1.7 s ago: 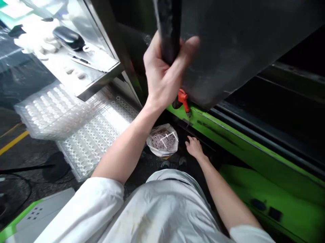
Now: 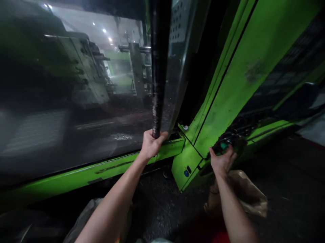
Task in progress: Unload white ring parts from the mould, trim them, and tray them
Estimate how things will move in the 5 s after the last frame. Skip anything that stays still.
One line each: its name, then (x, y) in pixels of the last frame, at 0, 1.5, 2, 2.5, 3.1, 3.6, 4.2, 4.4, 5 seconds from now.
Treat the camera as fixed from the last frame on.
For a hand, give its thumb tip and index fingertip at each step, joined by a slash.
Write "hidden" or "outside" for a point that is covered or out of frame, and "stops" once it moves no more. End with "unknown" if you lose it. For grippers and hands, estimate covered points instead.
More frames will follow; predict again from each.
left hand: (168, 132)/(159, 140) (202, 128)/(193, 132) (157, 228)/(151, 212) unknown

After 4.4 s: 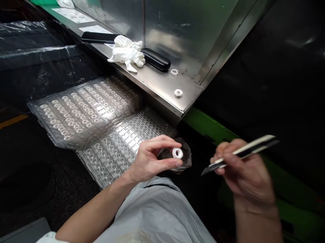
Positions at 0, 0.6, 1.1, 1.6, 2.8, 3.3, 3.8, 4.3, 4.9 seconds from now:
cream and black utility knife: (243, 153) (245, 153) (270, 160) (268, 166) (274, 171) (270, 186) (270, 180) (218, 165) (281, 191)
white plastic ring: (178, 154) (176, 156) (183, 158) (184, 159) (180, 158) (179, 161) (180, 162) (191, 157) (233, 180)
left hand: (183, 167)/(183, 148) (180, 169)/(184, 147) (188, 172)/(193, 149) (190, 174)/(194, 152) (184, 176)/(186, 151) (183, 177)/(186, 155) (184, 173)/(189, 159) (193, 165)/(201, 157) (244, 193)/(250, 176)
right hand: (220, 154)/(224, 156) (212, 151)/(217, 148) (215, 171)/(207, 152) (214, 174)/(204, 162) (228, 159)/(234, 154) (208, 170)/(208, 171) (209, 165)/(211, 164) (218, 159)/(215, 164) (272, 183)/(267, 190)

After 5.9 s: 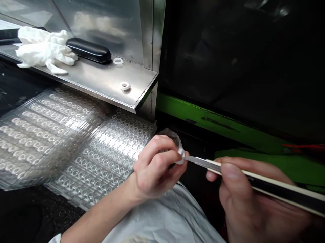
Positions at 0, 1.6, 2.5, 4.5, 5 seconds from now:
cream and black utility knife: (259, 183) hidden (227, 151) hidden hidden
white plastic ring: (180, 156) (189, 162) (192, 157) (52, 95) (54, 97)
left hand: (186, 157)/(184, 161) (200, 166)/(189, 161) (202, 172)/(191, 152) (54, 95)/(49, 95) (56, 97)/(51, 94)

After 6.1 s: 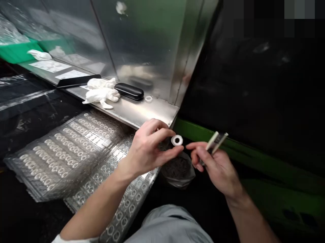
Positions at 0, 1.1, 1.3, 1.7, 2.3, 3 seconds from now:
cream and black utility knife: (213, 147) (301, 171) (295, 185) (288, 189) (281, 182) (250, 177)
white plastic ring: (177, 140) (213, 199) (210, 205) (207, 203) (206, 202) (212, 198)
left hand: (181, 145)/(174, 135) (222, 211)/(222, 198) (222, 212)/(219, 206) (216, 210)/(214, 202) (210, 204)/(218, 204) (213, 196)/(221, 201)
right hand: (198, 149)/(189, 153) outside/(282, 206) outside/(313, 223) (250, 222)/(257, 221) (242, 214)/(246, 212) (245, 187)/(244, 193)

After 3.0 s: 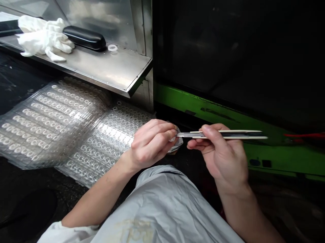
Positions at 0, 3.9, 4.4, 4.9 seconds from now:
cream and black utility knife: (226, 135) (124, 66) stops

